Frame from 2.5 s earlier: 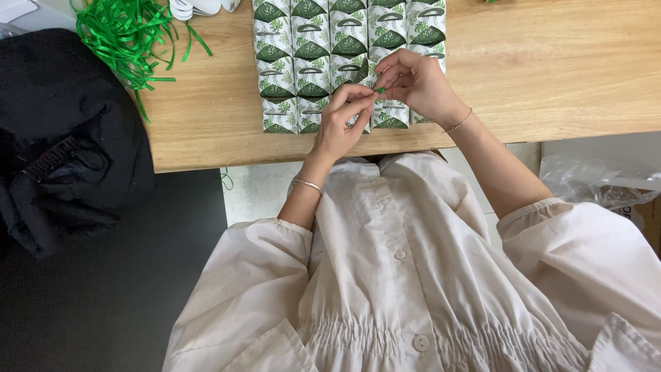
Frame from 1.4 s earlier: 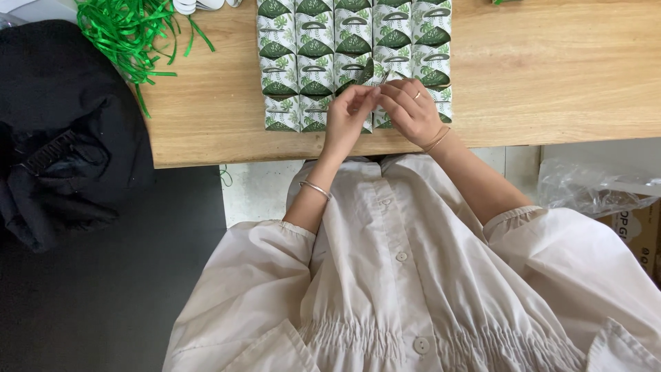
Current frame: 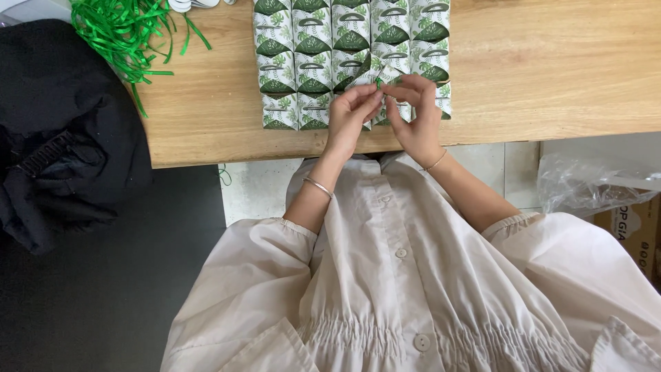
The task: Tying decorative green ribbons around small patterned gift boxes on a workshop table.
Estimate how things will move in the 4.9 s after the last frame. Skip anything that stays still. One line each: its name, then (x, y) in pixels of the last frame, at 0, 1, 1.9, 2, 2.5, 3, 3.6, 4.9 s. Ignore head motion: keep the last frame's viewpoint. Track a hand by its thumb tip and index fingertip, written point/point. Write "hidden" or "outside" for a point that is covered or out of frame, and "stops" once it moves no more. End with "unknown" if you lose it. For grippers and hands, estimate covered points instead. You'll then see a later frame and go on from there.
green and white patterned gift box: (376, 74) (375, 76) (371, 78) (371, 79) (373, 78) (370, 79) (388, 85) (400, 88)
green satin ribbon: (379, 84) (381, 88) (378, 86) (378, 86) (378, 82) (376, 82) (389, 79) (396, 67)
left hand: (376, 95)/(379, 87) (377, 96)/(370, 91) (366, 97)/(352, 97) (366, 98)/(349, 93) (371, 103)/(351, 84) (369, 106)/(359, 89) (382, 83)/(375, 82) (384, 72)/(379, 64)
right hand: (388, 99)/(407, 78) (392, 87)/(406, 74) (403, 71)/(403, 54) (405, 70)/(404, 55) (396, 59)/(403, 44) (387, 77)/(392, 71) (405, 84)/(402, 72) (411, 63)/(414, 58)

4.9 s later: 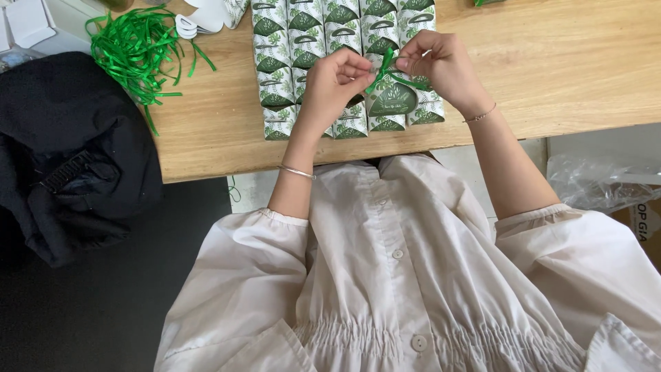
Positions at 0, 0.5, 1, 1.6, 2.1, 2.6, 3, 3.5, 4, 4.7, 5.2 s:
green and white patterned gift box: (390, 91) (393, 88) (391, 87) (395, 100) (407, 87) (432, 81) (432, 92) (428, 94) (413, 99) (416, 95) (444, 62)
green satin ribbon: (385, 70) (385, 73) (390, 72) (394, 75) (407, 66) (440, 58) (435, 70) (431, 71) (414, 79) (414, 75) (451, 37)
left hand: (373, 77)/(368, 69) (372, 90)/(370, 65) (357, 73)/(358, 60) (386, 83)/(383, 75) (390, 98)/(379, 57) (394, 93)/(373, 66) (415, 74)/(412, 74) (409, 94)/(401, 88) (401, 71)/(396, 75) (396, 66)/(395, 53) (356, 74)/(356, 73)
right hand: (400, 66)/(403, 61) (399, 66)/(405, 62) (403, 67)/(408, 65) (408, 70)/(408, 70) (428, 60)/(429, 64) (459, 57)/(461, 58) (455, 65)/(454, 65) (452, 65)/(450, 66) (433, 74)/(431, 72) (435, 68)/(434, 66) (474, 32)/(472, 33)

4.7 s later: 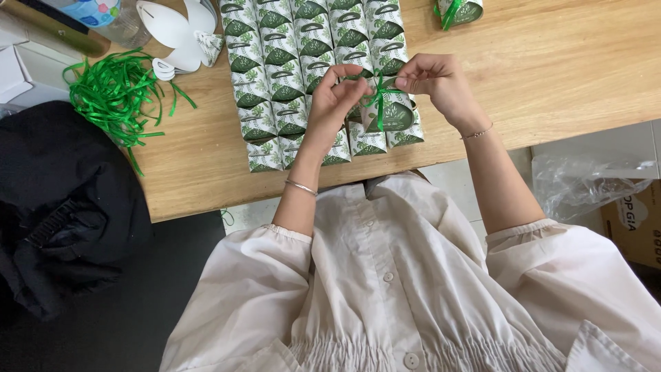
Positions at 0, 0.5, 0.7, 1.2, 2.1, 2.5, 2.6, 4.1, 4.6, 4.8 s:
green and white patterned gift box: (387, 107) (412, 73) (430, 20) outside outside outside outside outside outside hidden
green satin ribbon: (380, 91) (412, 52) (430, 1) outside outside outside outside hidden hidden hidden
green and white patterned gift box: (407, 132) (407, 132) (407, 132) (407, 132) (407, 132) (407, 132) (407, 132) (422, 126) (419, 126) (382, 134)
green satin ribbon: hidden hidden hidden hidden hidden hidden hidden (452, 134) (435, 133) (390, 127)
left hand: (362, 84)/(361, 72) (327, 94)/(327, 92) (304, 137)/(305, 135) (289, 186)/(290, 184) (278, 161)/(274, 155) (185, 115)/(174, 110) (180, 109)/(163, 104) (425, 122)/(417, 118) (412, 120)/(403, 120) (379, 129)/(370, 128)
right hand: (401, 82)/(400, 81) (434, 45)/(433, 46) outside outside (430, 68)/(427, 64) (401, 126)/(396, 123) (402, 130)/(397, 127) (458, 140)/(454, 135) (441, 136)/(434, 140) (399, 131)/(398, 134)

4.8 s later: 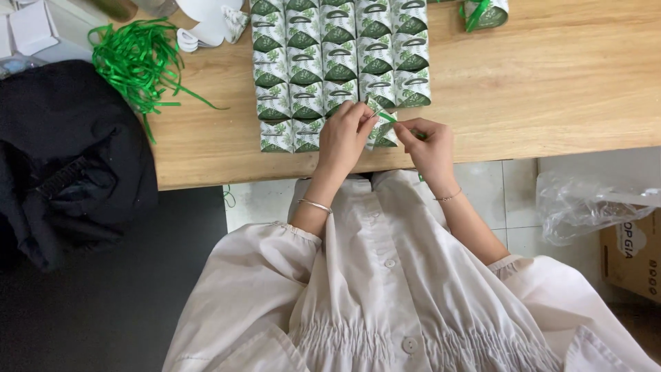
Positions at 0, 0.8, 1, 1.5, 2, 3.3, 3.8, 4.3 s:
green and white patterned gift box: (381, 125) (369, 125) (365, 121) (364, 120) (361, 119) (339, 99) (379, 116) (357, 97)
green satin ribbon: (390, 119) (367, 123) (365, 123) (368, 125) (380, 126) (357, 97) (378, 99) (367, 91)
left hand: (379, 119)/(370, 117) (360, 126)/(355, 123) (356, 122)/(350, 122) (360, 128)/(355, 123) (356, 124)/(353, 120) (319, 60)/(313, 62) (339, 54)/(334, 56) (325, 50)/(321, 51)
right hand: (399, 124)/(398, 127) (371, 123)/(369, 126) (370, 131)/(370, 131) (369, 128)/(368, 132) (369, 124)/(369, 127) (382, 118)/(384, 119) (403, 97)/(393, 114) (398, 91)/(392, 105)

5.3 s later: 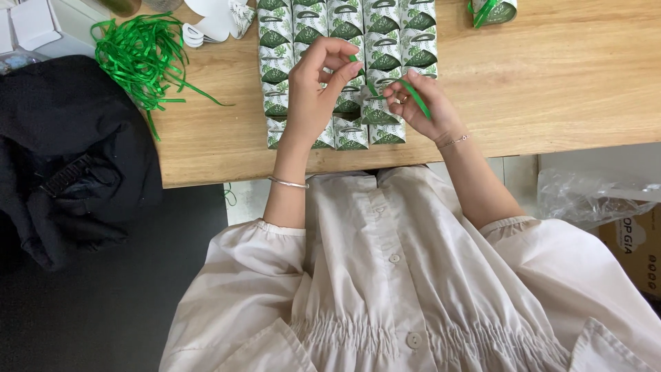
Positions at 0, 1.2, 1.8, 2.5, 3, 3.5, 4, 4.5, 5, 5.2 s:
green and white patterned gift box: (380, 107) (381, 107) (382, 106) (382, 106) (381, 107) (378, 100) (378, 100) (382, 96) (365, 97) (367, 97)
green satin ribbon: (380, 91) (395, 70) (378, 84) (386, 93) (384, 92) (367, 105) (360, 111) (382, 103) (372, 102) (379, 106)
left hand: (357, 63)/(351, 52) (397, 95)/(405, 40) (383, 87)/(367, 52) (380, 85)/(381, 52) (377, 82)/(379, 59) (337, 76)/(335, 66) (336, 95)/(335, 87) (337, 78)/(330, 66) (337, 68)/(332, 63) (339, 102)/(350, 70)
right hand: (406, 76)/(400, 90) (392, 83)/(394, 83) (391, 92)/(379, 74) (396, 91)/(388, 81) (386, 98)/(385, 88) (373, 127)/(380, 126) (363, 136)/(371, 135) (395, 119)/(403, 121) (403, 130)/(399, 123) (408, 140)/(395, 138)

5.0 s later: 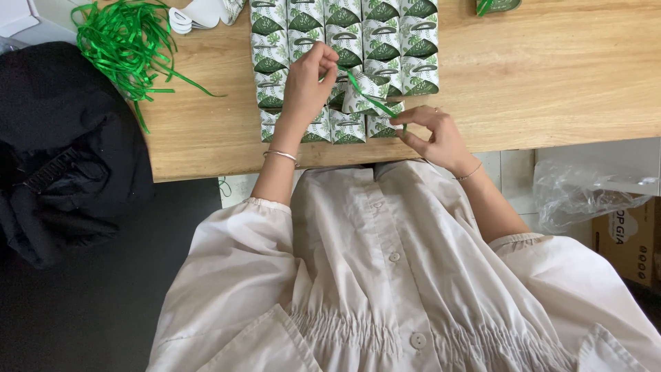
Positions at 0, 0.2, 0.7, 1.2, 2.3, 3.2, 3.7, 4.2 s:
green and white patterned gift box: (362, 93) (364, 94) (369, 93) (367, 97) (365, 105) stops
left hand: (333, 63)/(329, 58) (336, 98)/(347, 65) (356, 103)/(347, 97) (357, 86)/(350, 89) (342, 111)/(340, 120) (359, 102)/(338, 83) (344, 98)/(348, 86) (352, 90)/(352, 85)
right hand: (401, 127)/(397, 120) (406, 137)/(393, 135) (371, 124)/(382, 117) (385, 100)/(386, 101) (384, 108)/(382, 108) stops

